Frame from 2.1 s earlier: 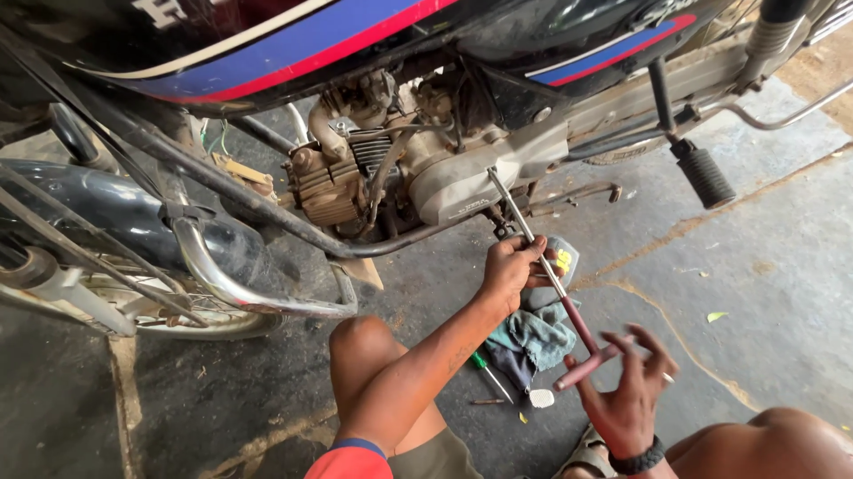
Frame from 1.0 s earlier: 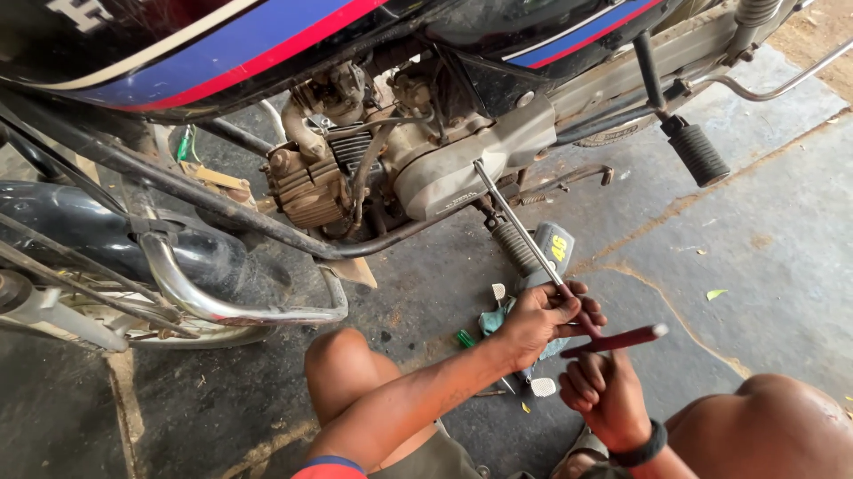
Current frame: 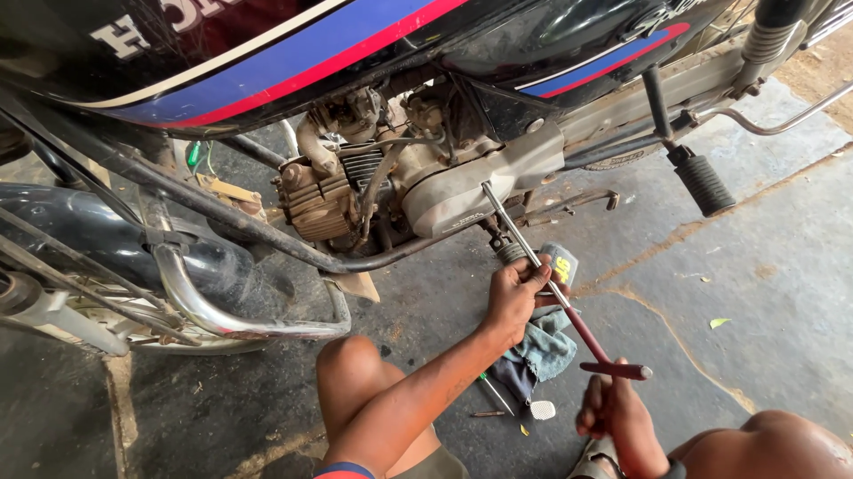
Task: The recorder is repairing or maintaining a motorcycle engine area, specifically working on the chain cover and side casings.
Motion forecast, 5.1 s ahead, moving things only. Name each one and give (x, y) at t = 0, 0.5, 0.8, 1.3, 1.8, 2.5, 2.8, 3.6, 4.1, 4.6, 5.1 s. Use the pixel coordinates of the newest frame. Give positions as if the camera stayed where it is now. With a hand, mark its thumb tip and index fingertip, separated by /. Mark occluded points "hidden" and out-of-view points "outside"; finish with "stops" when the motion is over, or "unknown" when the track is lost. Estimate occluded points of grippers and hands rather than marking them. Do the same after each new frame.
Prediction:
T-handle socket wrench with dark red handle: (557, 294) (556, 293) (552, 300) (553, 293) (556, 289) (551, 305) (504, 328) (481, 323) (491, 320) (498, 324) (493, 318)
left hand: (546, 267)/(554, 264) (551, 265)/(548, 264) (569, 297)/(579, 300) (579, 306)/(573, 307) (574, 275)/(566, 304) (506, 240)/(520, 235) (453, 242)/(446, 231) (449, 235)/(457, 227) (456, 234)/(461, 231) (451, 238)/(457, 234) (465, 238)/(467, 232)
right hand: (610, 370)/(584, 392) (589, 375)/(616, 357) (621, 351)/(587, 366) (733, 375)/(660, 399) (589, 373)/(616, 342) (608, 365)/(591, 375) (536, 390)/(527, 395) (500, 386)/(497, 385) (517, 382)/(512, 380) (536, 374)/(513, 371) (527, 371)/(521, 397)

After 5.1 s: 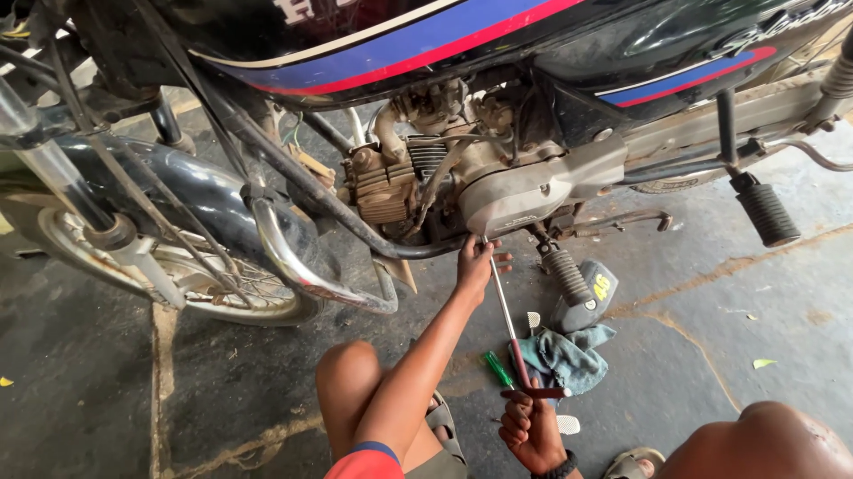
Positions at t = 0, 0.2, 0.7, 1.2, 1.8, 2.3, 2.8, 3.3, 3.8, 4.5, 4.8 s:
left hand: (490, 242)/(493, 237) (489, 259)/(498, 262) (529, 351)/(531, 347) (525, 321)/(527, 341) (530, 317)/(520, 340) (531, 336)/(517, 336) (530, 336)/(527, 336) (530, 329)/(530, 333) (534, 319)/(520, 332) (536, 318)/(521, 336) (518, 318)/(522, 327)
right hand: (537, 380)/(528, 404) (528, 381)/(536, 407) (554, 394)/(529, 433) (537, 412)/(501, 458) (535, 410)/(501, 455) (534, 410)/(502, 453) (532, 416)/(502, 455) (531, 418)/(502, 458) (532, 421)/(501, 458) (529, 412)/(502, 453) (506, 404)/(512, 418)

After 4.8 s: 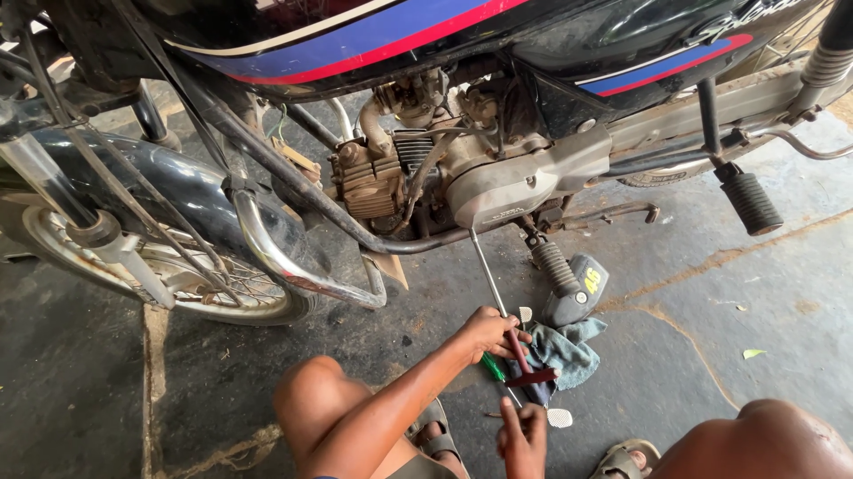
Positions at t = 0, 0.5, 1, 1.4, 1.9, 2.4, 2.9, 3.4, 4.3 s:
right hand: (501, 402)/(507, 415) (548, 379)/(523, 388) (531, 384)/(539, 378) (547, 376)/(513, 387) (517, 388)/(535, 371) (511, 382)/(530, 373) unknown

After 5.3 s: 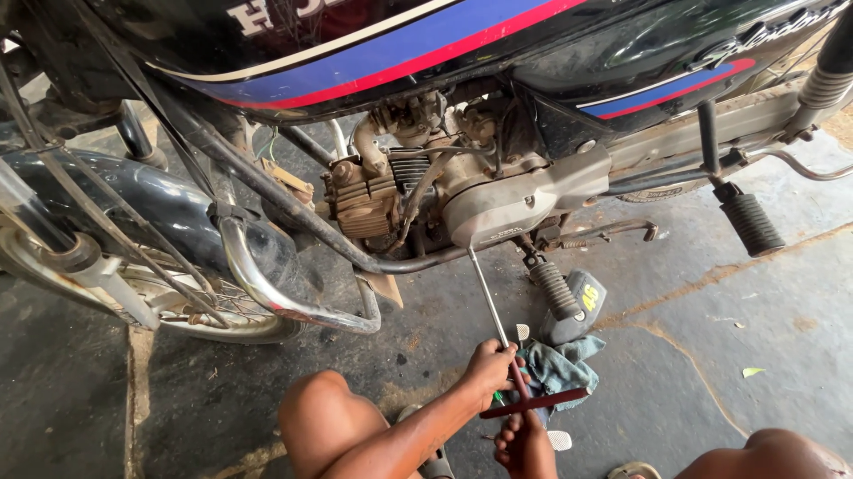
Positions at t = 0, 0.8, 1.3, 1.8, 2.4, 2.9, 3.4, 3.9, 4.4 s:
T-handle socket wrench with dark red handle: (504, 341) (501, 341) (501, 339) (501, 338) (502, 337) (541, 352) (563, 324) (567, 315) (568, 310)
left hand: (513, 344)/(516, 353) (511, 345)/(514, 351) (511, 342)/(514, 348) (512, 343)/(510, 345) (511, 340)/(509, 340) (541, 332)/(544, 343) (563, 298)/(569, 306) (566, 296)/(574, 304) (592, 342)/(593, 337)
right hand: (526, 405)/(518, 424) (528, 406)/(521, 411) (520, 405)/(526, 392) (545, 391)/(512, 395) (547, 392)/(515, 397) (586, 423)/(559, 407) (608, 399)/(580, 379) (628, 394)/(594, 372) (663, 435)/(596, 441)

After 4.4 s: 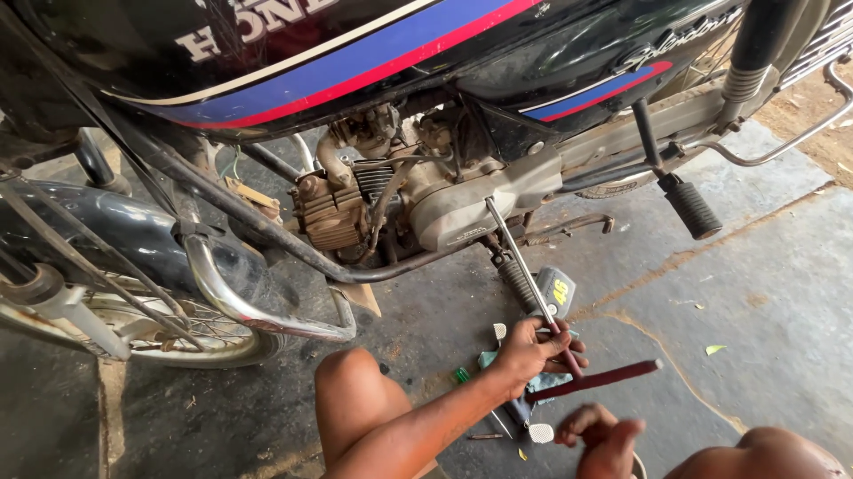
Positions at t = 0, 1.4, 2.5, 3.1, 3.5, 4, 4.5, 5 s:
left hand: (567, 334)/(568, 330) (559, 325)/(571, 334) (550, 311)/(553, 316) (548, 311)/(547, 313) (543, 306)/(543, 308) (549, 307)/(545, 305) (550, 313)/(538, 306) (548, 330)/(562, 336)
right hand: (640, 417)/(580, 430) (638, 404)/(646, 368) (581, 428)/(558, 403) (591, 410)/(596, 380) (567, 455)/(546, 407) (580, 409)/(610, 378) (557, 410)/(602, 378) (607, 387)/(557, 396)

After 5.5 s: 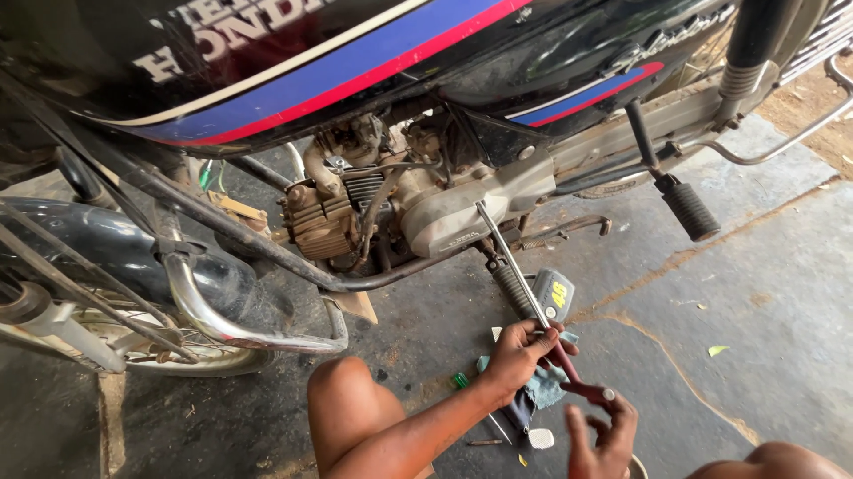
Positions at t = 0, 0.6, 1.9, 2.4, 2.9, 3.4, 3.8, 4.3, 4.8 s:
left hand: (555, 332)/(564, 333) (556, 333)/(562, 336) (563, 332)/(561, 330) (562, 328)/(563, 325) (565, 341)/(559, 337) (563, 345)/(563, 336) (563, 343)/(563, 336) (561, 345)/(562, 340) (555, 358)/(549, 329)
right hand: (576, 402)/(593, 396) (607, 389)/(584, 387) (615, 371)/(581, 380) (597, 396)/(630, 347) (561, 382)/(570, 328) (565, 375)/(569, 336) stops

